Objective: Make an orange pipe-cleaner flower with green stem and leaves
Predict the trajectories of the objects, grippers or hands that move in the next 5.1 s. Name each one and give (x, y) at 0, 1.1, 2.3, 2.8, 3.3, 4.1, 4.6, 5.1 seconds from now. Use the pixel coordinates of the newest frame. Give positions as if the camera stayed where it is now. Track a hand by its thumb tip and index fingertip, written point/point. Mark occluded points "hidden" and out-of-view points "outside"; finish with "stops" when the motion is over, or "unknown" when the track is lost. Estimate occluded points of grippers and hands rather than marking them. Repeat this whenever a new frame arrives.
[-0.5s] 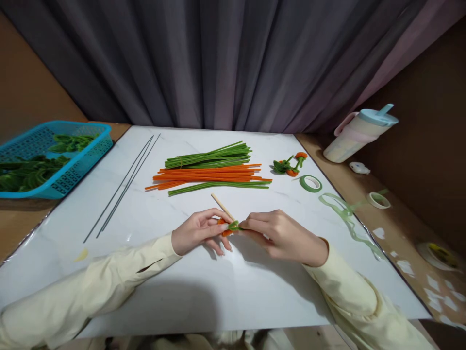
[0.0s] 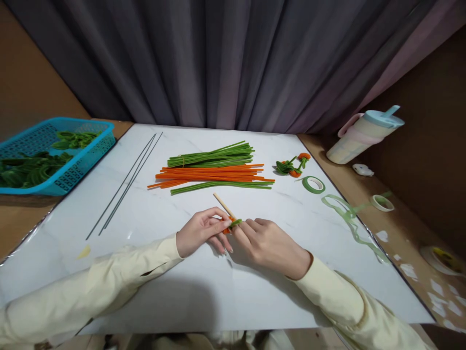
left hand: (233, 222)/(229, 224) (225, 225)/(216, 238) (225, 224)/(227, 228) (224, 207)/(226, 206) (229, 215)/(235, 209) (229, 224)/(240, 216) (236, 230)/(243, 225) (237, 232)/(241, 223)
right hand: (237, 235)/(239, 238) (236, 235)/(237, 238) (237, 227)/(232, 230) (239, 225)/(235, 229) (242, 226)/(241, 233) (240, 220)/(237, 220) (233, 223)/(236, 227) (234, 225)/(235, 230)

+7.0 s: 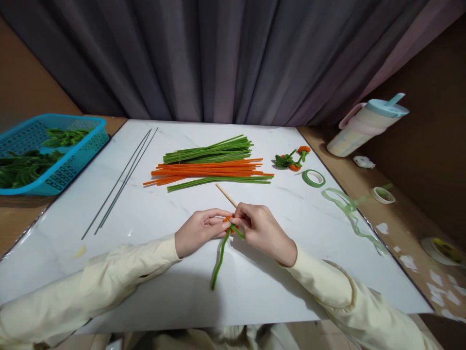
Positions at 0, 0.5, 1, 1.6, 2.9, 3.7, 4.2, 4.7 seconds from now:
orange pipe-cleaner flower with green stem: (230, 227) (231, 222) (232, 227) (230, 226) (227, 219) (224, 218) (224, 216) (223, 228)
left hand: (233, 224)/(236, 217) (233, 221)/(235, 215) (234, 226)/(237, 221) (235, 225)/(230, 221) (226, 215)/(230, 212) (225, 218)/(228, 208) (227, 210)/(233, 207) (228, 221)/(238, 223)
right hand: (236, 219)/(238, 227) (242, 219)/(239, 219) (237, 217)/(234, 214) (242, 214)/(243, 212) (238, 216)/(236, 216) (231, 215)/(239, 232) (239, 207)/(245, 223) (239, 199)/(230, 193)

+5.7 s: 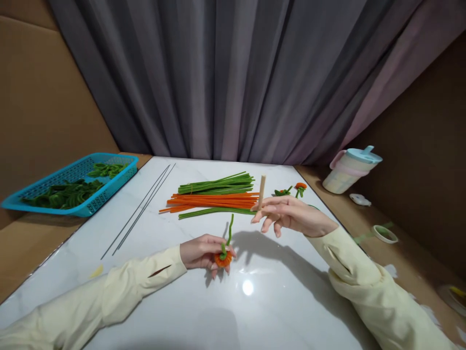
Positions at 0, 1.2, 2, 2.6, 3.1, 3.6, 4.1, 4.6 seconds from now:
wooden stick: (261, 196) (264, 243) (261, 266) (262, 257) (253, 263) (255, 252) (257, 242) (255, 239)
left hand: (229, 249)/(235, 258) (226, 251)/(231, 257) (225, 253)/(228, 259) (225, 251)/(230, 259) (225, 250)/(229, 256) (228, 250)/(232, 256) (230, 250)/(234, 257) (231, 248)/(231, 248)
right hand: (264, 210)/(258, 213) (241, 258)/(239, 258) (235, 256)/(236, 266) (238, 252)/(230, 260) (238, 252)/(229, 261) unknown

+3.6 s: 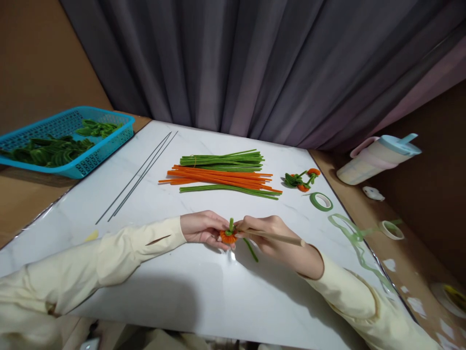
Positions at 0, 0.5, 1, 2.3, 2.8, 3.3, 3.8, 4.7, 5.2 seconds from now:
orange pipe-cleaner flower with green stem: (229, 235) (230, 237) (233, 235) (232, 234) (235, 241) (237, 257) (236, 255) (239, 236) (239, 238)
wooden stick: (264, 236) (267, 226) (265, 223) (268, 219) (265, 232) (261, 262) (259, 260) (267, 255) (269, 238)
left hand: (233, 230)/(236, 236) (235, 231)/(238, 237) (237, 229)/(235, 227) (235, 234)/(237, 232) (239, 236)/(240, 229) (242, 251)/(241, 248) (240, 249)/(242, 245) (235, 239)/(242, 230) (239, 238)/(245, 230)

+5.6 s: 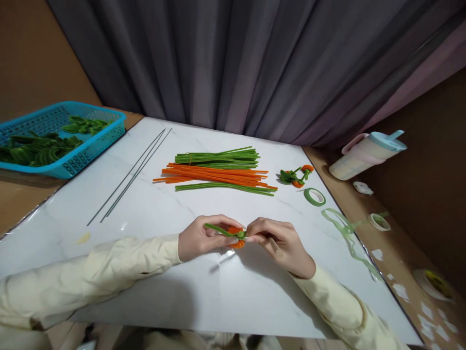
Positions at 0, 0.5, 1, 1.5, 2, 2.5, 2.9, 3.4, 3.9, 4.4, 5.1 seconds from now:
orange pipe-cleaner flower with green stem: (237, 236) (236, 235) (237, 234) (234, 234) (234, 229) (229, 223) (231, 228) stops
wooden stick: (267, 236) (255, 276) (264, 240) (264, 231) (271, 213) (291, 218) (287, 241) (281, 260) (275, 274) (273, 272) (274, 267)
left hand: (239, 240)/(241, 229) (239, 238)/(241, 228) (238, 237)/(242, 228) (234, 241)/(241, 229) (233, 232)/(238, 223) (230, 229)/(232, 219) (229, 235)/(237, 222) (232, 233)/(234, 223) stops
right hand: (251, 235)/(250, 242) (255, 239)/(245, 245) (253, 238)/(250, 234) (245, 232)/(250, 246) (253, 216)/(252, 226) (257, 217)/(254, 226) (249, 235)/(249, 236) (255, 244)/(243, 241) (252, 244)/(235, 239) (253, 243)/(237, 237) (248, 243)/(237, 238)

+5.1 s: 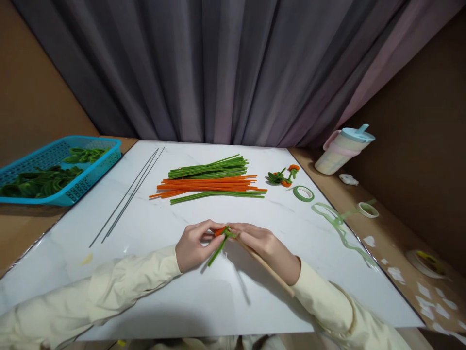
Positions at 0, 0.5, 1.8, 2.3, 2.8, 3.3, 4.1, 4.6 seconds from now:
wooden stick: (263, 262) (263, 248) (268, 228) (270, 221) (270, 226) (271, 234) (270, 230) (263, 217)
right hand: (238, 243)/(228, 240) (238, 237)/(229, 239) (236, 229)/(241, 237) (236, 226)/(244, 232) (235, 231)/(244, 238) (235, 233)/(244, 244) (235, 234)/(241, 242) (250, 220)/(240, 223)

